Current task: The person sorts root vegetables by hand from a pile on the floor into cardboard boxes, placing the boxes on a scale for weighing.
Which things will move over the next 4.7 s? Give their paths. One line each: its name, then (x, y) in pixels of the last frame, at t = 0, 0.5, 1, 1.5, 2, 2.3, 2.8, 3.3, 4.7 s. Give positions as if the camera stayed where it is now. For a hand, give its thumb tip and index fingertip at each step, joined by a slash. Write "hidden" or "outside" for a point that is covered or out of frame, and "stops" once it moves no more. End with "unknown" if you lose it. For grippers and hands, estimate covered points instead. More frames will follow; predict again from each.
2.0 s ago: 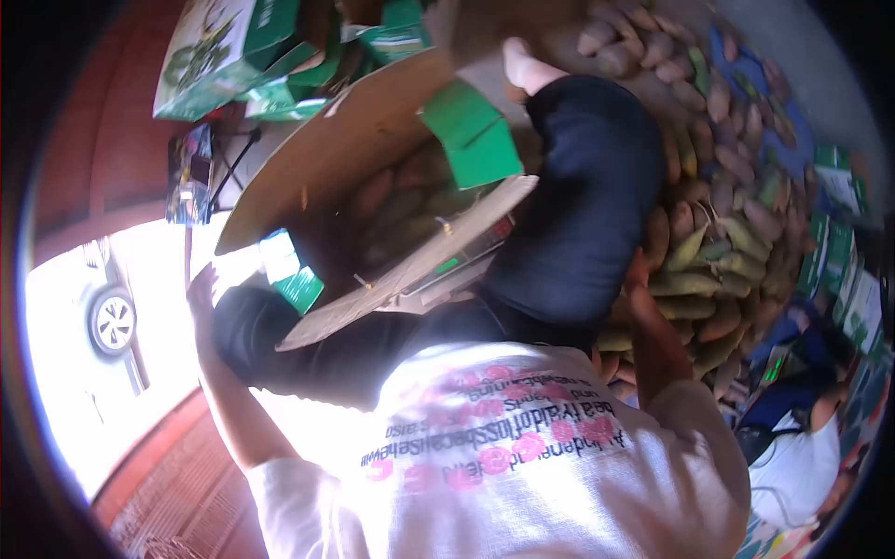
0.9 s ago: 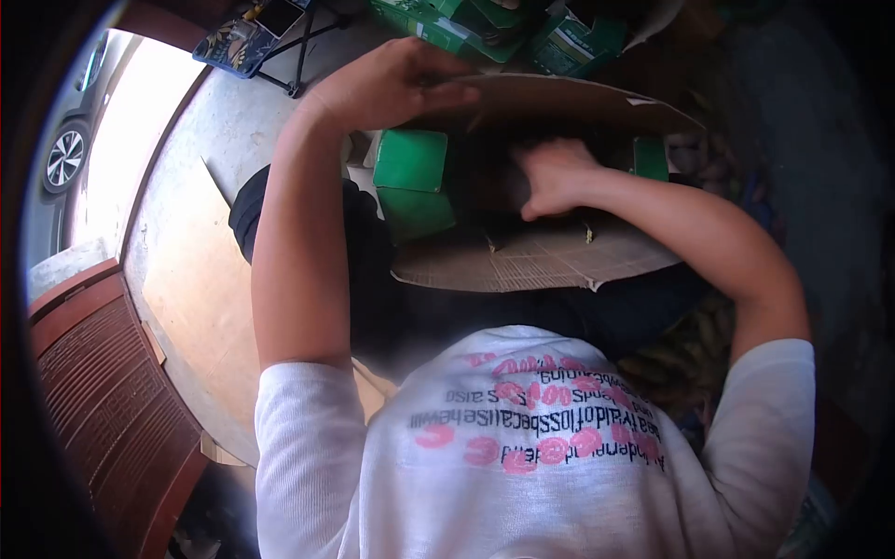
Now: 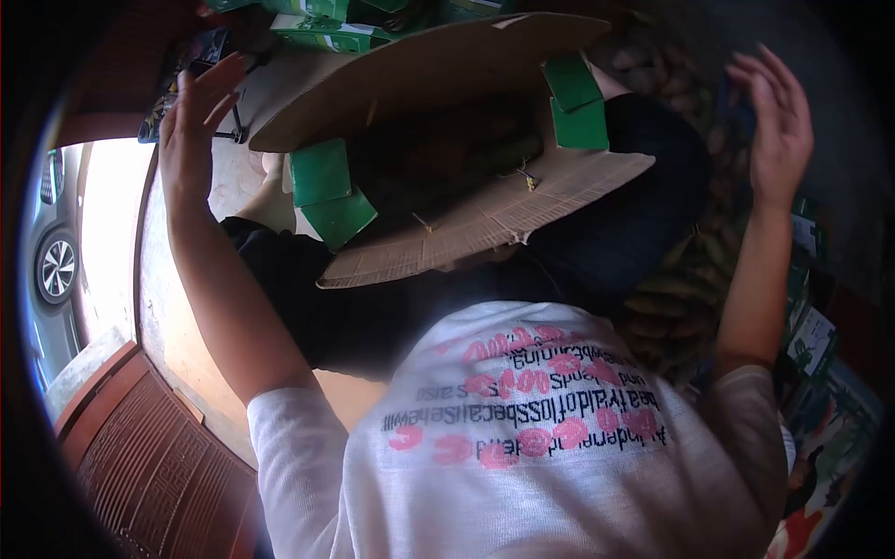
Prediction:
long green radish: (674, 285) (674, 285) (674, 285) (674, 285) (656, 293) (671, 270) (680, 101) hidden (471, 161)
left hand: (183, 75)/(230, 60) (192, 108)/(220, 100) (182, 129)/(177, 114) (200, 201)/(203, 185) (215, 192)/(216, 174) (220, 97)/(233, 75) (311, 81)/(328, 62) (317, 99)/(334, 80) (207, 78)/(230, 67)
right hand: (761, 78)/(760, 48) (615, 270)/(617, 256) (601, 272)/(604, 260) (670, 287)/(679, 272) (647, 305)/(655, 288) (673, 286)/(688, 265) (740, 164)/(751, 94) (442, 180)/(422, 174) (596, 262)/(596, 254)

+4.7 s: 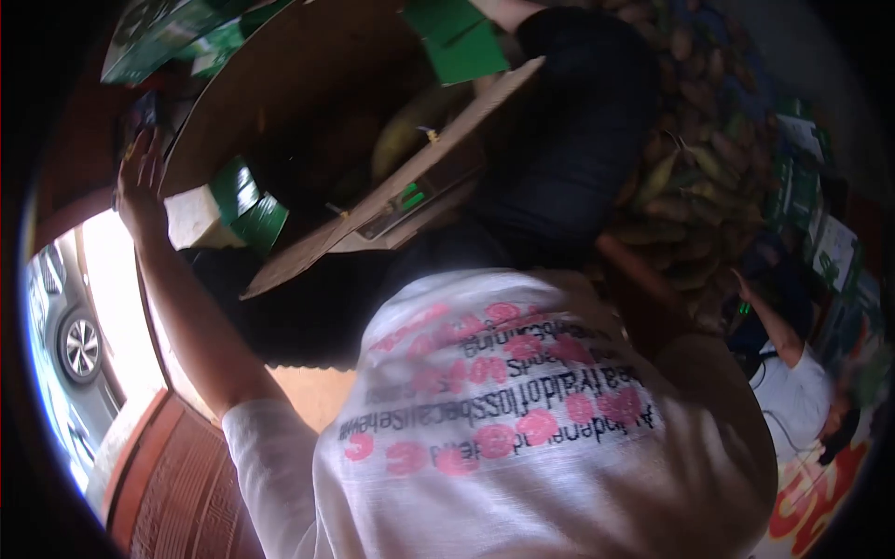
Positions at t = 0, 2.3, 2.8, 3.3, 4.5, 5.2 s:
green and white cardboard box: (350, 140) hidden (189, 407) (326, 463) hidden hidden

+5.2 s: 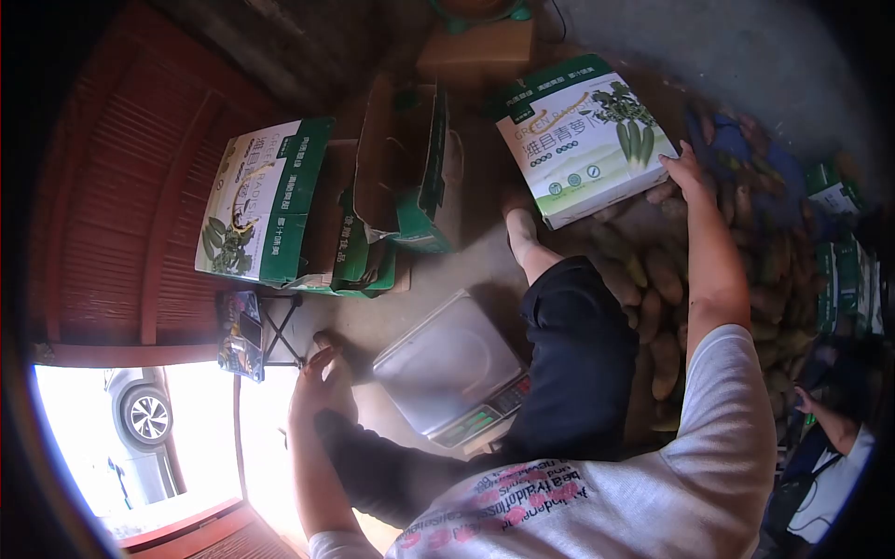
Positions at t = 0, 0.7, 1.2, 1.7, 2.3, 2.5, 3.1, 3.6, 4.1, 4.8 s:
green and white cardboard box: (585, 137) (582, 140) (587, 145) (628, 228) (642, 274) (643, 269) (654, 268) (569, 205) (391, 379) (402, 399)
left hand: (338, 371)/(336, 349) (327, 362)/(326, 341) (326, 363)/(324, 342) (335, 365)/(332, 342) (342, 367)/(338, 346) (342, 370)/(339, 348) (347, 362)/(344, 338) (328, 359)/(321, 335) (285, 403)/(313, 381) (263, 422)/(291, 389)
right hand: (662, 156)/(685, 142) (665, 153)/(689, 143) (669, 152)/(680, 153) (646, 335)/(661, 332) (713, 292)/(733, 271) (710, 280)/(732, 267) (714, 270)/(714, 253) (773, 235)/(784, 189) (429, 430)/(404, 435) (451, 440)/(439, 440)

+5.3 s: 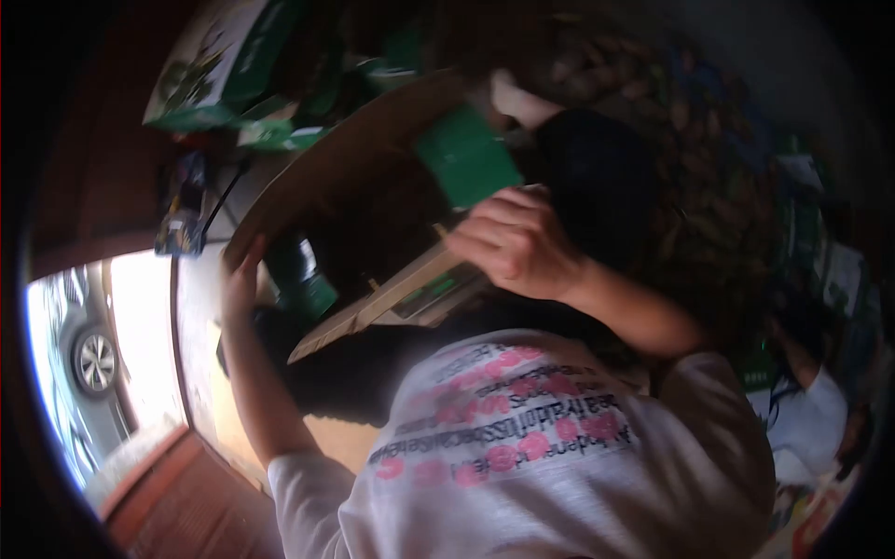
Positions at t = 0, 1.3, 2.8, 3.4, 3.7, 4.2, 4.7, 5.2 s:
green and white cardboard box: (385, 217) (378, 220) (381, 264) (361, 247) (368, 244) (396, 219) (359, 234) (349, 235)
tapered green radish with thin root: hidden (652, 247) (652, 247) (652, 247) (662, 228) (664, 248) (694, 114) hidden
left hand: (261, 239)/(261, 227) (248, 266)/(247, 236) (256, 266)/(254, 258) (256, 265)/(258, 261) (254, 258)/(254, 250) (228, 251)/(232, 209) (245, 226)/(250, 184) (255, 230)/(258, 217)
right hand: (474, 246)/(466, 242) (561, 231)/(560, 213) (585, 219)/(585, 192) (620, 234)/(629, 209) (637, 234)/(653, 221) (630, 254)/(647, 253) (694, 157)/(707, 117) (387, 237)/(373, 215)

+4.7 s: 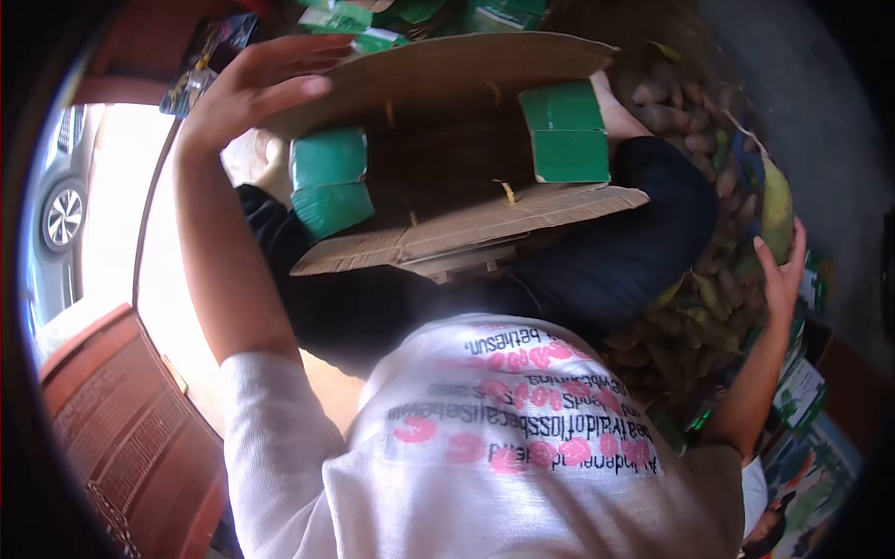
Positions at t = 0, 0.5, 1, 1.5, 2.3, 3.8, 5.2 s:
green and white cardboard box: (454, 161) (414, 157) (446, 168) (461, 154) stops
green and white cardboard box: hidden (527, 241) (527, 241) (741, 238) (732, 236) (601, 1) (589, 36)
left hand: (320, 89)/(340, 46) (319, 102)/(323, 91) (323, 90)/(334, 76) (219, 45)/(244, 32) unknown
right hand: (758, 238)/(781, 213) (445, 176)/(434, 146) (413, 185)/(400, 175) (758, 252)/(774, 251) (722, 300)/(716, 294) (593, 37)/(593, 25) (585, 317)/(587, 305)

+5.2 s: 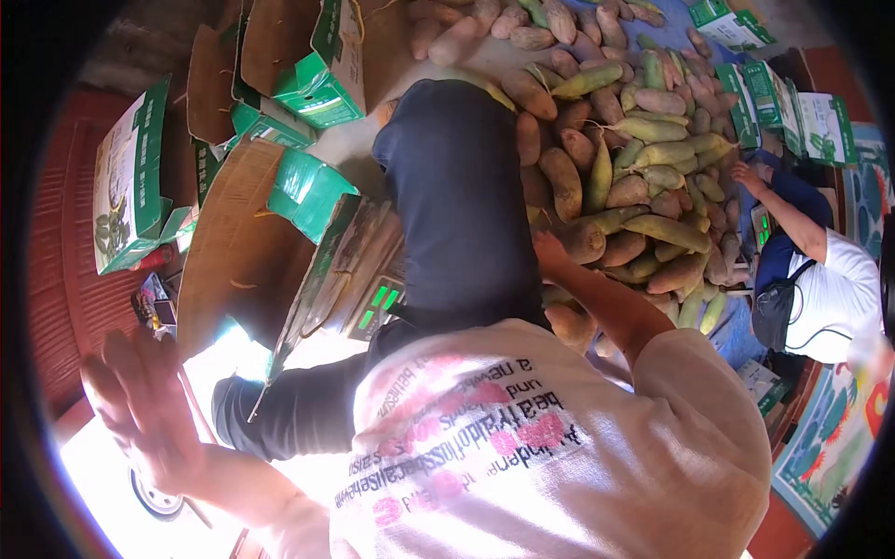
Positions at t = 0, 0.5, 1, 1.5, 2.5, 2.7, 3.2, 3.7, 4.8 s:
green and white cardboard box: (277, 273) (277, 273) (277, 273) (277, 273) (286, 304) (286, 299) (279, 277) stops
brownish sweet potato: (579, 243) (587, 238) (571, 249) (576, 80) hidden hidden hidden hidden hidden
left hand: (142, 427)/(122, 371) (164, 356)/(149, 348) (195, 320)/(174, 294) (154, 310)/(139, 293) (190, 323)/(191, 315) (192, 324)/(192, 313) (137, 331)/(149, 306) (156, 351)/(153, 341) (208, 389)/(203, 380)
right hand: (530, 262)/(524, 250) (568, 263)/(558, 242) (580, 278)/(569, 238) (590, 110)/(586, 51) (288, 279)/(270, 270) (282, 281)/(270, 282) outside (587, 230)/(584, 211) (582, 233)/(580, 205)

